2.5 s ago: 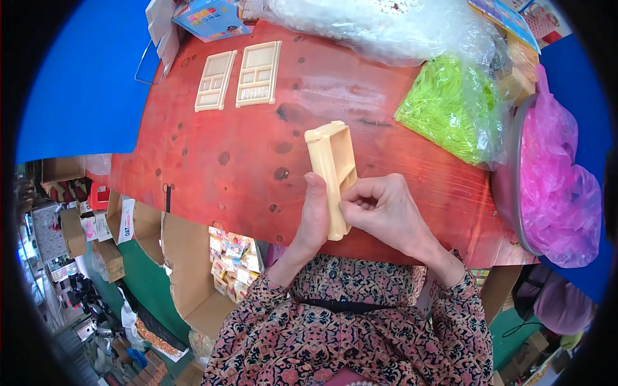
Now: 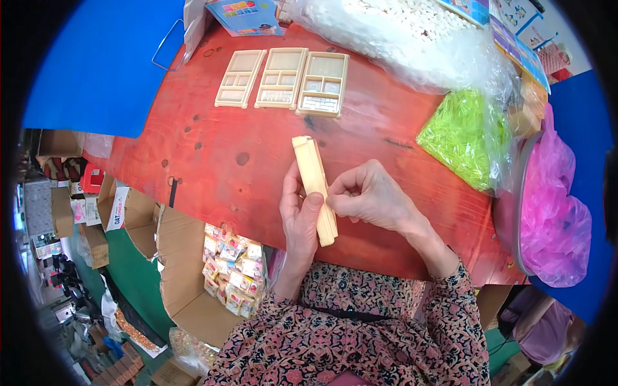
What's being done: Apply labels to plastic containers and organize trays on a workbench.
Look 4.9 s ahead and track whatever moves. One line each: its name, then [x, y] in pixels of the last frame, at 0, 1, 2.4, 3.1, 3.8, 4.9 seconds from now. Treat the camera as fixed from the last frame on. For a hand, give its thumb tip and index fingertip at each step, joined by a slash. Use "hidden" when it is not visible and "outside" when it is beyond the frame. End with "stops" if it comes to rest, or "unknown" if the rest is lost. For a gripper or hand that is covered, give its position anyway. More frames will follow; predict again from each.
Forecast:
beige compartment tray: [323, 84] [323, 84] [323, 84] [323, 84] [323, 84] [308, 97]
beige compartment tray: [321, 190] [315, 193] [339, 197] [343, 198] [367, 96] [350, 110]
beige compartment tray: hidden hidden hidden hidden [314, 195] [299, 197]
stack of beige compartment trays: [313, 191] [306, 195] [318, 199] [318, 200] [304, 198] [290, 200]
left hand: [317, 191]/[305, 159] [311, 191]/[301, 166] [326, 195]/[315, 168] [318, 205]/[318, 174] [290, 198]/[313, 177] [273, 199]/[300, 179]
right hand: [329, 200]/[329, 208] [326, 214]/[327, 218] [349, 218]/[347, 220] [350, 217]/[349, 224] [346, 90]/[360, 97] [285, 87]/[290, 60]

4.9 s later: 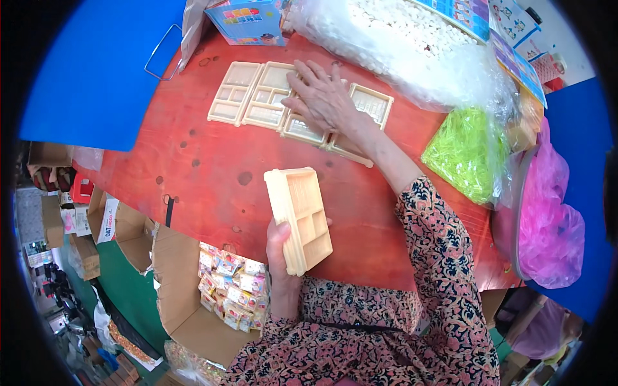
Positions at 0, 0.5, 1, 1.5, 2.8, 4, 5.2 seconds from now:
beige compartment tray: [234, 93] [228, 98] [222, 105] stops
beige compartment tray: [269, 96] [263, 107] [265, 105] [258, 105] stops
beige compartment tray: [312, 113] [309, 118] [309, 118] [309, 116] [299, 114] stops
beige compartment tray: [307, 218] [302, 220] [299, 222] [307, 225] [344, 215] [385, 144] [388, 144]
beige compartment tray: hidden hidden hidden hidden hidden [327, 213] [346, 220]
stack of beige compartment trays: [297, 221] [293, 223] [290, 225] [297, 227] [328, 217] [319, 215] [335, 221]
left hand: [282, 222]/[305, 199] [281, 226]/[303, 200] [273, 228]/[297, 199] [280, 228]/[303, 203] [339, 220]/[320, 191] [307, 211]/[324, 190] [345, 224]/[325, 192]
right hand: [287, 101]/[293, 73] [248, 99]/[255, 67] [252, 117]/[258, 84] [282, 129]/[288, 93] [356, 233]/[350, 234] [364, 144]/[368, 153] [356, 233]/[353, 241]

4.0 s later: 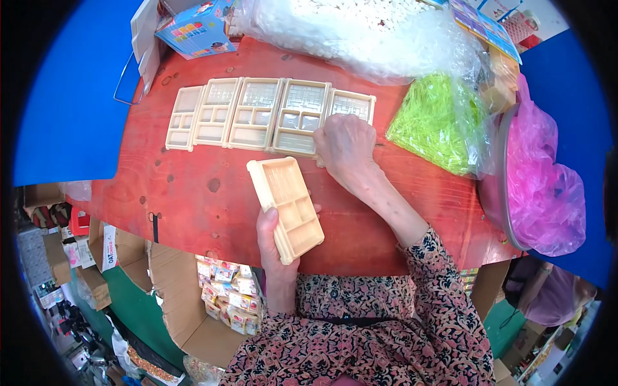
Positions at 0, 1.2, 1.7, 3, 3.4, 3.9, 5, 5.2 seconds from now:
beige compartment tray: [292, 207] [309, 213] [244, 209] [174, 189] stops
beige compartment tray: hidden hidden hidden [209, 250] [236, 233] [250, 232] [221, 192] [214, 189]
stack of beige compartment trays: [285, 210] [300, 215] [204, 242] [205, 255] [232, 237] [243, 237] [195, 265] [197, 263]
left hand: [270, 209]/[289, 185] [308, 217]/[288, 187] [185, 251]/[201, 223] [192, 262]/[197, 237] [235, 244]/[221, 216] [247, 243]/[233, 212] [182, 272]/[187, 248] [184, 271]/[189, 245]
right hand: [325, 131]/[332, 140] [320, 224]/[320, 233] [248, 212]/[254, 221] [194, 221]/[197, 220] [226, 229]/[228, 234] [247, 222]/[246, 227] [209, 191]/[208, 186] [205, 186]/[204, 183]

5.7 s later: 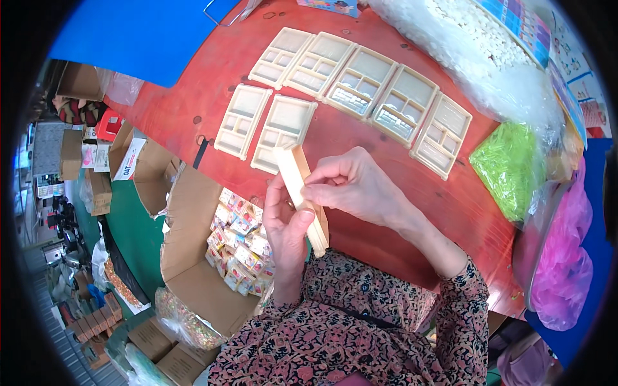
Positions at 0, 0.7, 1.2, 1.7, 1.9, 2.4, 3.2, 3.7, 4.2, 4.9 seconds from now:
beige compartment tray: [309, 198] [332, 205] [334, 206] [345, 207] [349, 206] [353, 205] [355, 208] [355, 208] [363, 206] [410, 209]
stack of beige compartment trays: [301, 201] [320, 207] [315, 208] [326, 209] [326, 210] [329, 207] [333, 208] [332, 209] [350, 207] [365, 201]
left hand: [307, 211]/[288, 172] [319, 205]/[318, 174] [320, 208]/[318, 178] [336, 209]/[326, 178] [341, 210]/[324, 176] [333, 202]/[337, 194] [339, 208]/[343, 205] [341, 207]/[344, 202] [344, 204]/[348, 206] [345, 197]/[342, 191]
right hand: [306, 192]/[302, 192] [333, 195]/[327, 199] [339, 196]/[336, 201] [353, 200]/[349, 205] [354, 201]/[349, 206] [350, 197]/[346, 203] [352, 195]/[349, 201] [352, 196]/[350, 202] [359, 203]/[357, 205] [417, 197]/[416, 201]

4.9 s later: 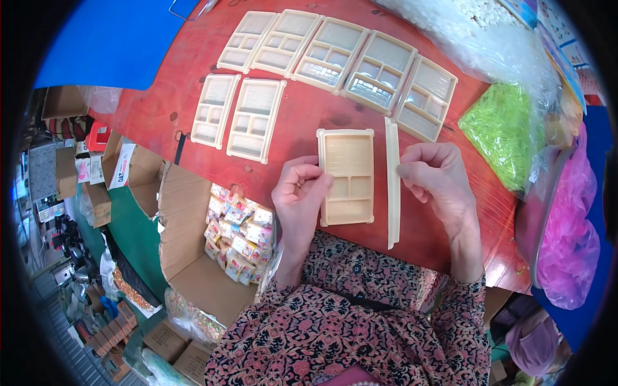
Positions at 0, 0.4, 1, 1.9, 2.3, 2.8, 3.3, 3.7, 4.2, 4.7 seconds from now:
beige compartment tray: [393, 182] [374, 178] [309, 148] [306, 131] stops
beige compartment tray: [347, 177] [289, 210] [250, 203] [368, 173] [390, 187] [411, 196] [425, 200] [400, 179] [376, 171] [362, 154]
beige compartment tray: hidden hidden hidden hidden hidden hidden hidden [285, 182] [284, 184] [309, 188]
stack of beige compartment trays: [347, 178] [288, 210] [251, 203] [359, 174] [378, 186] [389, 194] [386, 195] [282, 184] [281, 185] [305, 189]
left hand: [325, 175]/[321, 169] [268, 211]/[256, 185] [226, 206]/[220, 183] [328, 175]/[355, 148] [337, 154]/[395, 139] [378, 172]/[390, 153] [400, 183]/[398, 152] [257, 172]/[269, 142] [248, 174]/[266, 142] [286, 182]/[290, 149]
right hand: [400, 168]/[400, 173] [376, 157]/[374, 167] [317, 153]/[316, 148] [379, 150]/[372, 132] [407, 185]/[412, 178] [407, 224]/[407, 228] [419, 213]/[417, 221] [381, 189]/[383, 195] [377, 188]/[374, 168] [366, 170]/[361, 151]

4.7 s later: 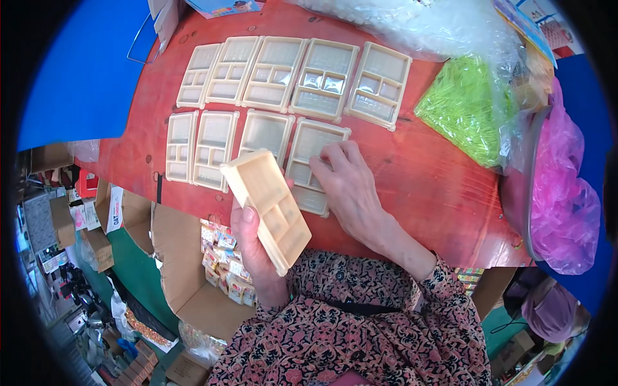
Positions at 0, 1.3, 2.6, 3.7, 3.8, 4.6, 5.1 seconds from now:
beige compartment tray: [270, 208] [325, 205] [323, 203] [342, 207] [342, 207] [394, 208] [386, 191]
stack of beige compartment trays: [267, 210] [319, 206] [318, 204] [336, 209] [336, 209] [273, 197] [239, 201]
left hand: [243, 208]/[249, 174] [326, 203]/[306, 161] [325, 209]/[310, 194] [329, 228]/[332, 222] [330, 228]/[332, 223] [257, 224]/[263, 216] [221, 224]/[227, 217]
right hand: [326, 179]/[318, 162] [331, 222]/[333, 221] [333, 222]/[327, 226] [349, 223]/[346, 227] [348, 223]/[347, 229] [396, 228]/[397, 232] [373, 201]/[374, 193]

